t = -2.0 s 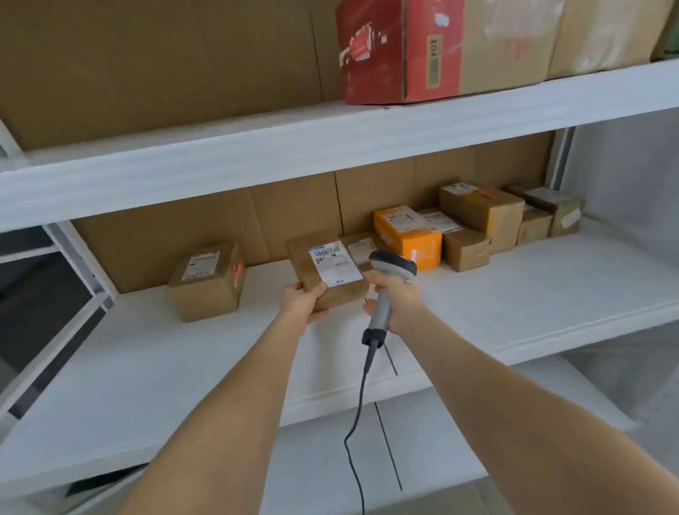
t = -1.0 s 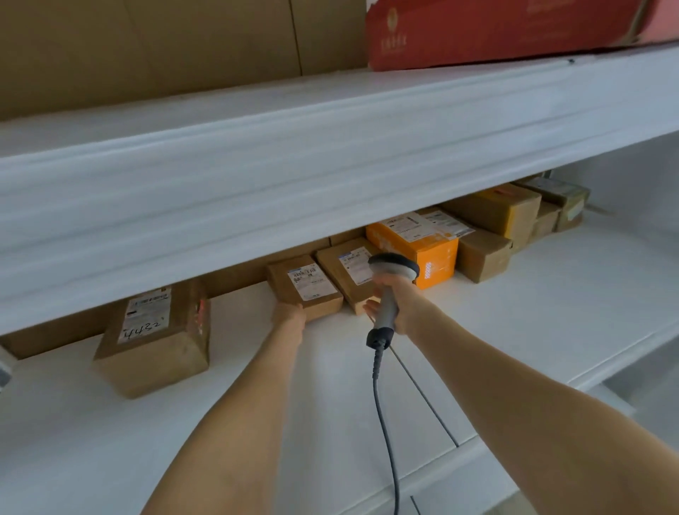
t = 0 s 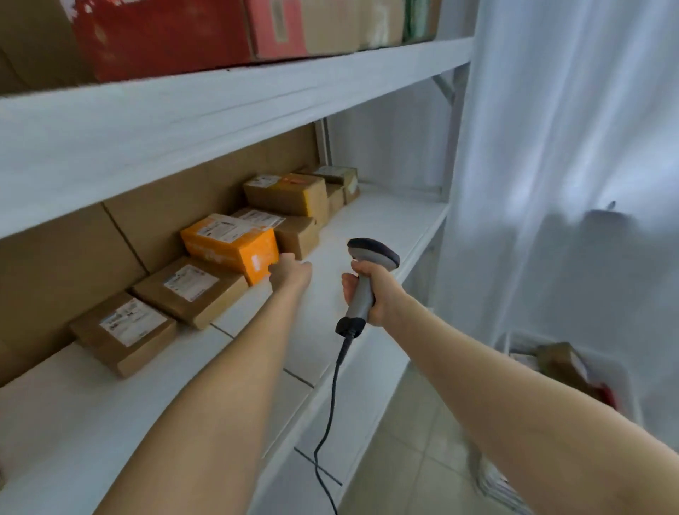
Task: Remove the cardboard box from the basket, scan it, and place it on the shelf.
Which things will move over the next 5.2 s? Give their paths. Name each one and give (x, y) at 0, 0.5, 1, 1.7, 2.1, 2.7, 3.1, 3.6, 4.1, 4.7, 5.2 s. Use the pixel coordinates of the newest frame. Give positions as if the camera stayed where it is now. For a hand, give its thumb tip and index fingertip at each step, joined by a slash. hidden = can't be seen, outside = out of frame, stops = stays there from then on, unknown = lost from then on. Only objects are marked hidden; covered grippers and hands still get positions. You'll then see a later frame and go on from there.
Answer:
grey handheld barcode scanner: (366, 281) (653, 364) outside (651, 392) (585, 415) (591, 400) (640, 361) outside outside outside outside
small brown box with printed side: hidden hidden (552, 408) (552, 408) (553, 410) (562, 389) (602, 339) outside outside outside outside
left hand: (303, 264)/(291, 261) (569, 315)/(536, 297) outside/(647, 340) (603, 379)/(581, 369) (557, 394)/(533, 387) (562, 382)/(539, 369) (609, 342)/(594, 340) outside outside outside outside
right hand: (347, 268)/(347, 272) (631, 343)/(626, 347) outside (635, 379)/(631, 385) (575, 403)/(575, 412) (579, 390)/(577, 395) (625, 351)/(622, 357) outside outside outside outside

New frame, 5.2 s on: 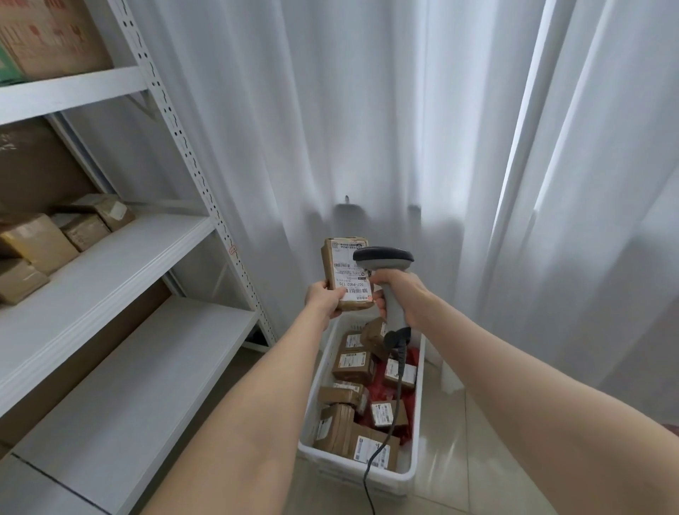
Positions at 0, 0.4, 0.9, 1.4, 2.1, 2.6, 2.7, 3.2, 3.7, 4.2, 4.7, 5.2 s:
grey handheld barcode scanner: (390, 287) (385, 285) (378, 284) (302, 303) (53, 368) outside outside outside outside outside outside (77, 337)
small brown box with printed side: (348, 273) (341, 272) (323, 271) (241, 312) (3, 375) outside outside outside outside outside outside outside
left hand: (343, 290)/(339, 282) (336, 288)/(332, 281) (318, 287)/(314, 284) (202, 312)/(207, 313) outside outside outside outside outside outside outside (30, 321)/(30, 309)
right hand: (369, 283)/(369, 286) (364, 282)/(364, 284) (357, 279)/(359, 281) (274, 295)/(289, 297) outside/(30, 366) outside outside outside outside outside outside (59, 320)/(63, 328)

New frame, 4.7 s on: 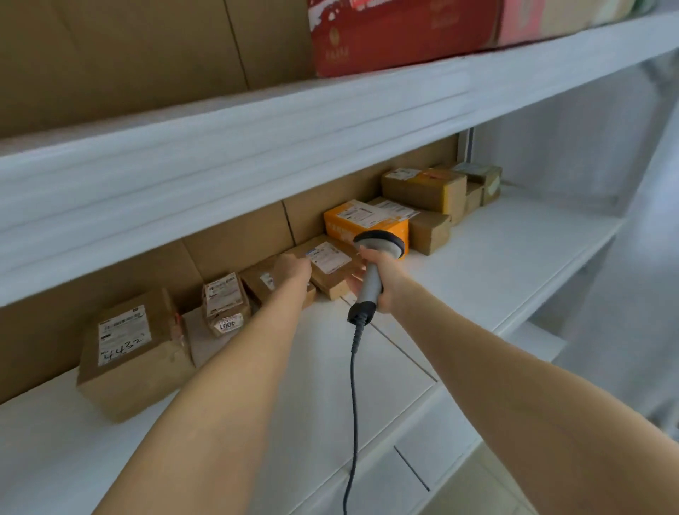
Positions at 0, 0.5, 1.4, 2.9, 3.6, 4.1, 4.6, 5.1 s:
grey handheld barcode scanner: (373, 271) outside outside outside outside outside hidden hidden
left hand: (298, 263)/(296, 265) (574, 301)/(545, 281) outside outside outside outside outside unknown
right hand: (353, 251)/(355, 265) outside outside outside outside outside unknown

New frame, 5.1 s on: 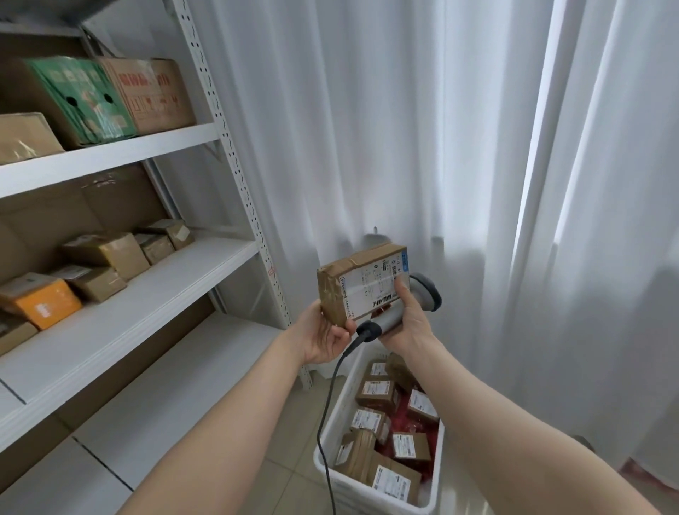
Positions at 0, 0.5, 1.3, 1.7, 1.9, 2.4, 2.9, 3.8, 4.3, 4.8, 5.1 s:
grey handheld barcode scanner: (403, 308) (362, 302) (301, 307) (289, 307) (278, 310) (252, 313) (220, 313) (163, 314) (18, 337) outside outside
taped brown box with blue-marked label: (364, 285) (314, 303) (267, 307) (255, 310) (246, 313) (225, 317) (196, 319) (101, 325) outside outside outside
left hand: (338, 298)/(359, 312) (300, 310)/(301, 309) (269, 323)/(263, 321) (259, 326)/(254, 325) (251, 329)/(247, 329) (233, 333)/(230, 333) (208, 333)/(207, 333) (122, 338)/(126, 342) outside outside outside
right hand: (387, 279)/(378, 290) (333, 287)/(345, 288) (283, 306)/(282, 309) (271, 310)/(271, 311) (260, 313)/(260, 314) (235, 316)/(235, 316) (203, 316)/(203, 317) (143, 320)/(143, 320) outside outside outside

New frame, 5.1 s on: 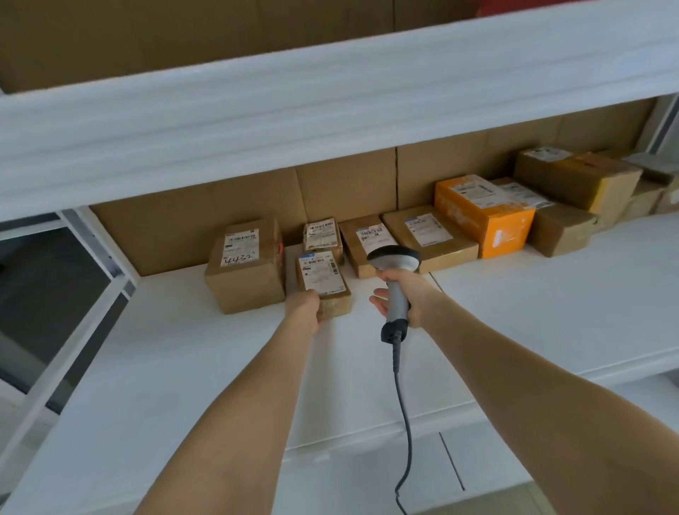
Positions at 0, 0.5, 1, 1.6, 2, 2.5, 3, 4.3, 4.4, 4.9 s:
grey handheld barcode scanner: (396, 285) (419, 280) outside hidden hidden outside outside hidden hidden hidden
taped brown box with blue-marked label: (324, 282) (337, 298) stops
left hand: (313, 294)/(314, 292) (334, 261)/(317, 256) (578, 280)/(550, 262) outside outside outside outside outside unknown
right hand: (370, 277)/(381, 281) (395, 269)/(404, 276) outside unknown

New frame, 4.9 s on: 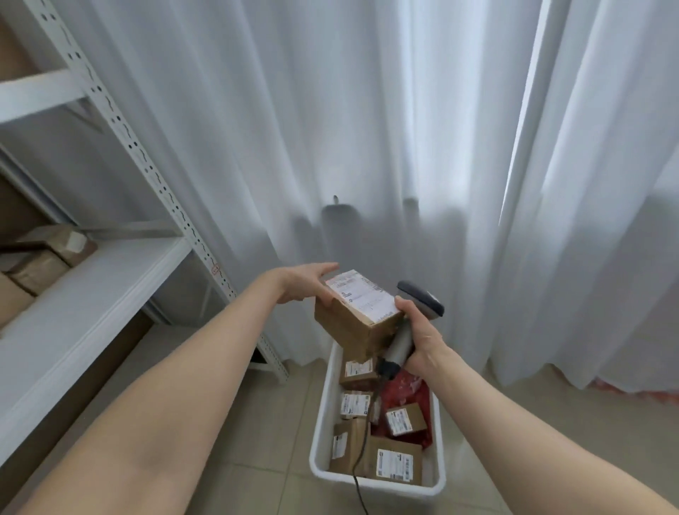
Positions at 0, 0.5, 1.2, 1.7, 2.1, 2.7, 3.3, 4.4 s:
grey handheld barcode scanner: (407, 329) (443, 372) (382, 398) (355, 401) (302, 396) (99, 399) (61, 315) (149, 234)
brown box with red-marked label: (359, 311) (365, 354) (312, 368) (289, 371) (247, 370) (10, 412) outside (90, 236)
left hand: (336, 304)/(339, 268) (362, 377)/(340, 337) (311, 386)/(295, 343) (286, 386)/(277, 346) (242, 379)/(234, 351) (11, 401)/(33, 396) outside (91, 234)/(100, 248)
right hand: (386, 301)/(384, 312) (415, 353)/(415, 361) (351, 397)/(351, 396) (326, 400)/(325, 399) (267, 394)/(274, 389) (44, 405)/(86, 384) (26, 312)/(46, 311) (132, 231)/(140, 233)

